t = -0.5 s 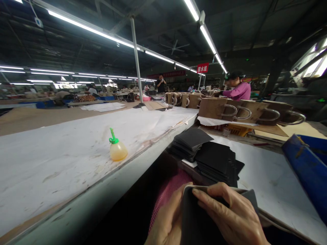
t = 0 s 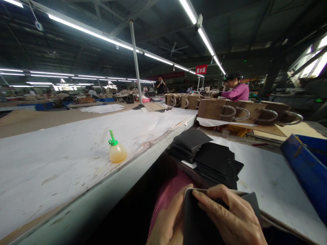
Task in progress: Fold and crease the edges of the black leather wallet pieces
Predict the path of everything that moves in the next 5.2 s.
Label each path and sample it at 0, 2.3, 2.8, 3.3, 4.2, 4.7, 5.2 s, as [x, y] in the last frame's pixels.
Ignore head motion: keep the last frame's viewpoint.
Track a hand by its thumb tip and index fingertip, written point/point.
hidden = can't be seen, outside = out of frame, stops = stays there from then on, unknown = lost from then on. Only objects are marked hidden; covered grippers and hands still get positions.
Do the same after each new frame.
black leather wallet piece: [208, 225] [203, 216] [216, 223] [209, 220] [208, 199] [224, 213] [224, 211]
right hand: [208, 200]/[194, 192] [210, 186]/[211, 187] [212, 188]/[203, 188] [211, 190]/[199, 192] [241, 187]/[238, 193] unknown

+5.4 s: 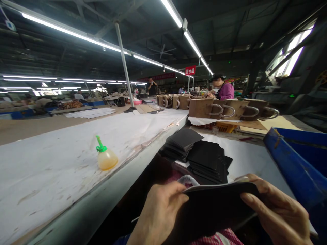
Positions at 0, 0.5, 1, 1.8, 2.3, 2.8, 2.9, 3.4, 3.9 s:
black leather wallet piece: [212, 211] [213, 207] [224, 207] [225, 207] [226, 206] [231, 210] [236, 214] [205, 193] [186, 200]
left hand: [184, 196]/[187, 204] [186, 198]/[192, 204] [194, 193]/[204, 200] [200, 188]/[212, 180] unknown
right hand: [238, 191]/[245, 200] [228, 176]/[232, 181] [239, 178]/[242, 185] [230, 179]/[233, 189] [236, 182]/[240, 197] [238, 185]/[243, 198] [238, 188]/[243, 202] [238, 194]/[217, 180] [200, 184]/[208, 192]

